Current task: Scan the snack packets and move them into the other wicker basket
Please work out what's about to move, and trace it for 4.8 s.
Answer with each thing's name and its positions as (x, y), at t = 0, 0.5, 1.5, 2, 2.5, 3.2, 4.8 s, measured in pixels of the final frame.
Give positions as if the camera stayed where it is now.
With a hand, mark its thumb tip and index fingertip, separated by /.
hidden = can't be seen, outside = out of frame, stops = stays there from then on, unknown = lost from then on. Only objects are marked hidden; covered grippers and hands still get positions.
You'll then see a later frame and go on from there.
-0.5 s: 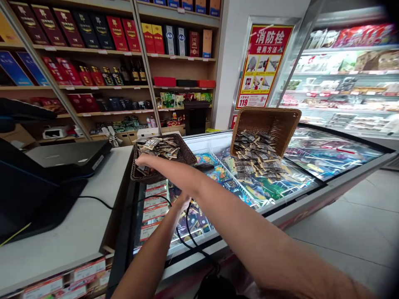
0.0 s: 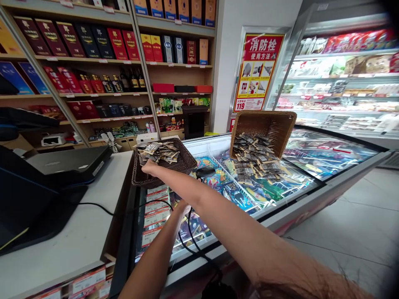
black handheld barcode scanner: (198, 175) (200, 180) (200, 174) (208, 178) (208, 177) (206, 178) (202, 184)
left hand: (204, 180)/(205, 176) (203, 176)/(203, 184) (200, 173)/(204, 177) (208, 179)/(210, 182) (210, 178)/(211, 182) (207, 178)/(206, 186) (208, 180)/(204, 189)

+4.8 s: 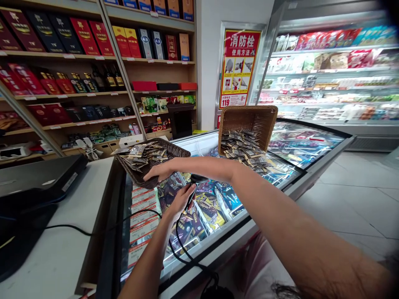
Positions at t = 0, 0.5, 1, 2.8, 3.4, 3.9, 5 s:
black handheld barcode scanner: (193, 188) (194, 192) (198, 187) (201, 184) (201, 182) (199, 182) (193, 197)
clear gold-edged snack packet: hidden hidden (126, 183) (214, 160) (215, 159) hidden hidden

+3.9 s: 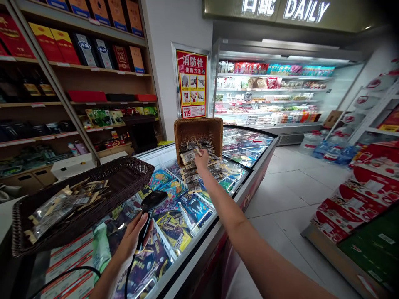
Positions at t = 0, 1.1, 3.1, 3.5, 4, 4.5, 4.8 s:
black handheld barcode scanner: (149, 213) (142, 234) (151, 214) (149, 213) (139, 223) (141, 217) (142, 213)
clear gold-edged snack packet: hidden (67, 205) (191, 161) (199, 147) hidden hidden hidden
clear gold-edged snack packet: hidden hidden hidden hidden (52, 222) (49, 216) (138, 167)
left hand: (153, 215)/(149, 222) (147, 213)/(149, 225) (152, 213)/(151, 226) (148, 213)/(150, 224) (139, 213)/(143, 222) unknown

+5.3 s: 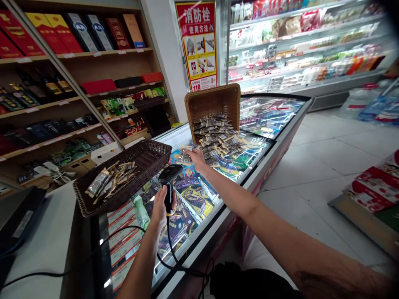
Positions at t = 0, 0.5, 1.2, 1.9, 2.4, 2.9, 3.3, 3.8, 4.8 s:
black handheld barcode scanner: (169, 184) (171, 184) (168, 183) (168, 184) (165, 199) (166, 195) (167, 185) (169, 183) (170, 183)
clear gold-edged snack packet: (186, 154) (184, 155) (191, 146) (219, 143) hidden hidden hidden hidden hidden
clear gold-edged snack packet: hidden hidden hidden hidden (109, 177) (121, 168) (187, 150) (189, 154) (220, 140)
left hand: (167, 185)/(174, 187) (171, 185)/(175, 194) (170, 183)/(174, 185) (170, 184)/(174, 187) (165, 186)/(169, 194) (165, 185)/(169, 193) (168, 184)/(171, 192) (169, 183)/(175, 185) (170, 183)/(175, 185)
right hand: (185, 149)/(191, 154) (185, 150)/(192, 154) (192, 145)/(197, 140) (210, 147)/(209, 145) (111, 178)/(119, 174) (123, 161)/(125, 160) (190, 142)/(193, 145) (194, 147)/(195, 150) (218, 142)/(217, 137)

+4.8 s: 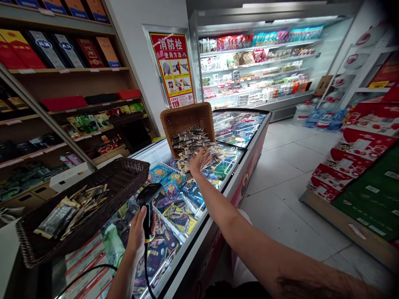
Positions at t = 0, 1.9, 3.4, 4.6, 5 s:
black handheld barcode scanner: (148, 206) (141, 211) (151, 207) (150, 207) (142, 215)
clear gold-edged snack packet: hidden (160, 176) hidden (200, 152) hidden
left hand: (147, 206)/(154, 207) (141, 207)/(150, 210) (151, 207)/(156, 215) (151, 206)/(154, 215) (138, 210)/(151, 214)
right hand: (197, 156)/(196, 152) (157, 165)/(165, 166) unknown

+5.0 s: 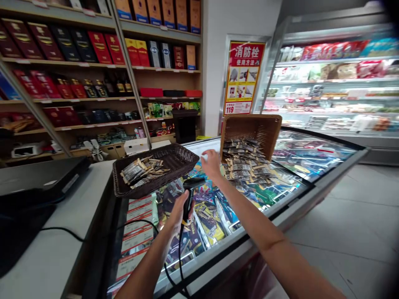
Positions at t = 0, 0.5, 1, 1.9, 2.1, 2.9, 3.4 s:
clear gold-edged snack packet: (133, 170) (127, 172) (164, 156) (218, 165) (219, 164) (219, 164) (251, 152)
left hand: (190, 189)/(195, 197) (190, 194)/(192, 203) (191, 189)/(195, 197) (192, 187)/(196, 188) (191, 187)/(196, 188) (194, 187)/(198, 192) (195, 188)/(199, 191)
right hand: (203, 157)/(201, 156) (132, 171)/(136, 167) (165, 153)/(170, 152) (219, 159)/(221, 165) (219, 160)/(221, 165) (220, 159)/(222, 164) (246, 154)/(250, 154)

